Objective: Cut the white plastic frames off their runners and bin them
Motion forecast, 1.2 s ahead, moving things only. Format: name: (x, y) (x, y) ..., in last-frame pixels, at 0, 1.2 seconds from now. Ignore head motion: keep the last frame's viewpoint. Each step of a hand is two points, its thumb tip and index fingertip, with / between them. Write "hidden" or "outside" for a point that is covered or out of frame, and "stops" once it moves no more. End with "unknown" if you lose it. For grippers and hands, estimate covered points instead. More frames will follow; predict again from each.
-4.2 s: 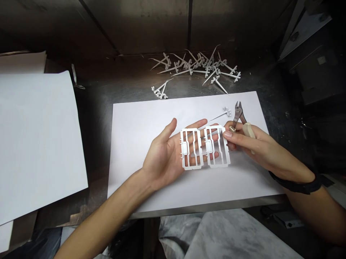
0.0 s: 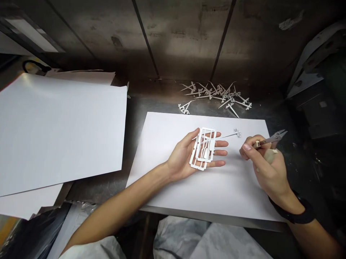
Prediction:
side cutters with cream handles: (269, 144) (269, 136)
white plastic frame: (200, 154) (215, 158)
white plastic frame: (207, 145) (240, 154)
left hand: (200, 129)/(222, 136) (207, 140)/(220, 147)

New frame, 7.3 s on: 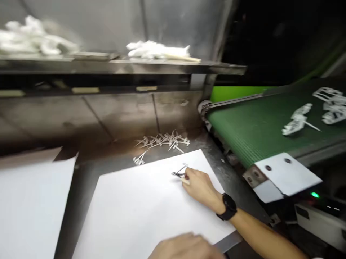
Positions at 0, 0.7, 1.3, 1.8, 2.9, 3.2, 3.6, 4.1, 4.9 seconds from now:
side cutters with cream handles: (182, 177) (188, 172) (194, 168) (196, 165) (194, 177) (195, 175) (196, 175) (194, 180) (187, 200)
white plastic frame: (294, 127) (268, 112) (148, 194) (140, 189) (147, 197) (149, 198) (149, 200) (150, 201) (160, 200)
white plastic frame: (304, 110) (316, 56) (142, 154) (129, 153) (150, 151) (156, 158) (149, 160) (151, 159) (176, 165)
white plastic runner with spike: (303, 120) (287, 88) (146, 170) (135, 168) (151, 174) (154, 176) (150, 176) (152, 176) (170, 185)

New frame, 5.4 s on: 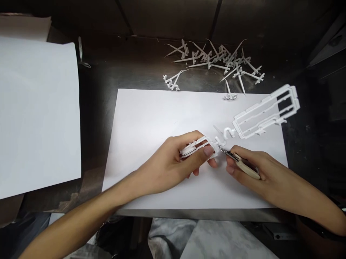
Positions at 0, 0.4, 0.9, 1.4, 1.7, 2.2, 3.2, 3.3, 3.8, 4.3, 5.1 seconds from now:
side cutters with cream handles: (236, 160) (237, 164) (236, 163) (236, 163) (235, 163) (259, 147) (264, 130) (275, 129) (286, 124) (267, 132) (247, 145)
white plastic frame: (198, 148) (199, 153) (198, 154) (198, 157) (198, 155) (188, 134) (188, 139) (188, 139) (188, 133) (196, 147) (200, 150)
white plastic frame: (267, 112) (263, 124) (249, 129) (241, 134) (244, 132) (216, 118) (246, 123) (255, 122) (245, 151) (231, 158) (215, 159)
white plastic runner with spike: (225, 135) (225, 142) (221, 143) (218, 147) (219, 145) (204, 146) (228, 131) (236, 127) (238, 115) (227, 123) (202, 138)
left hand: (219, 155)/(216, 162) (220, 159)/(217, 170) (218, 160)/(211, 172) (220, 160)/(212, 172) (219, 159)/(210, 170) (207, 139)/(204, 150) (209, 148)/(218, 140) (207, 149)/(218, 141) (206, 134)/(210, 134) (215, 141)/(219, 143) (216, 150)/(225, 135)
right hand: (225, 168)/(236, 175) (225, 175)/(236, 184) (223, 172)/(233, 182) (223, 173)/(234, 182) (221, 171)/(228, 179) (234, 154)/(247, 162) (254, 128)/(251, 123) (258, 125)/(258, 121) (250, 135)/(253, 140) (238, 145)/(240, 151) (216, 160)/(224, 146)

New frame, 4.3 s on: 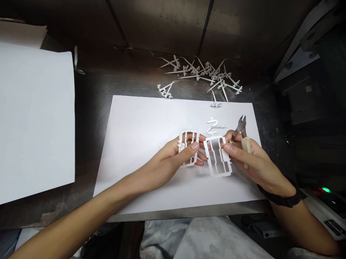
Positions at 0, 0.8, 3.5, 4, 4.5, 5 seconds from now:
side cutters with cream handles: (243, 133) (230, 144) hidden hidden (235, 150) (225, 154)
white plastic frame: (188, 147) (192, 150) hidden hidden (171, 138) (182, 143)
white plastic frame: (218, 156) (204, 157) hidden hidden (182, 145) (197, 149)
white plastic runner with spike: (214, 127) (193, 140) hidden hidden (206, 124) (217, 133)
left hand: (203, 141)/(208, 144) (205, 149)/(212, 137) unknown
right hand: (222, 145)/(225, 150) (205, 159)/(212, 146) unknown

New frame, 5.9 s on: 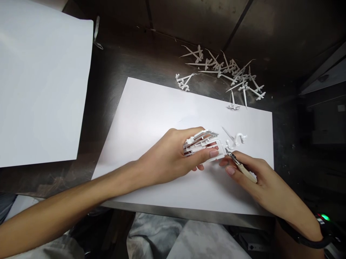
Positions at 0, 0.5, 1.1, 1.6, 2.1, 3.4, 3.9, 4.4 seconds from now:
side cutters with cream handles: (238, 163) (238, 166) (237, 169) (236, 167) (240, 166) (254, 165) (259, 169) (265, 137)
white plastic frame: (200, 139) (202, 140) (201, 143) (201, 142) (201, 152) (200, 149) (202, 148) (206, 151)
white plastic frame: (211, 150) (212, 156) (209, 156) (209, 155) (212, 153) (219, 162) (220, 159) (233, 155)
white plastic runner with spike: (235, 140) (236, 146) (234, 148) (233, 146) (243, 151) (263, 144) (263, 144) hidden
left hand: (221, 156)/(212, 158) (224, 162)/(218, 164) (217, 164)/(213, 165) (218, 162)/(210, 162) (211, 159)/(220, 155) (226, 171)/(221, 160) (235, 179)/(225, 163) (210, 129)/(231, 142)
right hand: (224, 165)/(226, 173) (227, 172)/(228, 184) (223, 174)/(227, 183) (223, 169)/(230, 180) (235, 164)/(243, 171) (225, 173)/(223, 166) (227, 166)/(229, 165) (241, 145)/(244, 151)

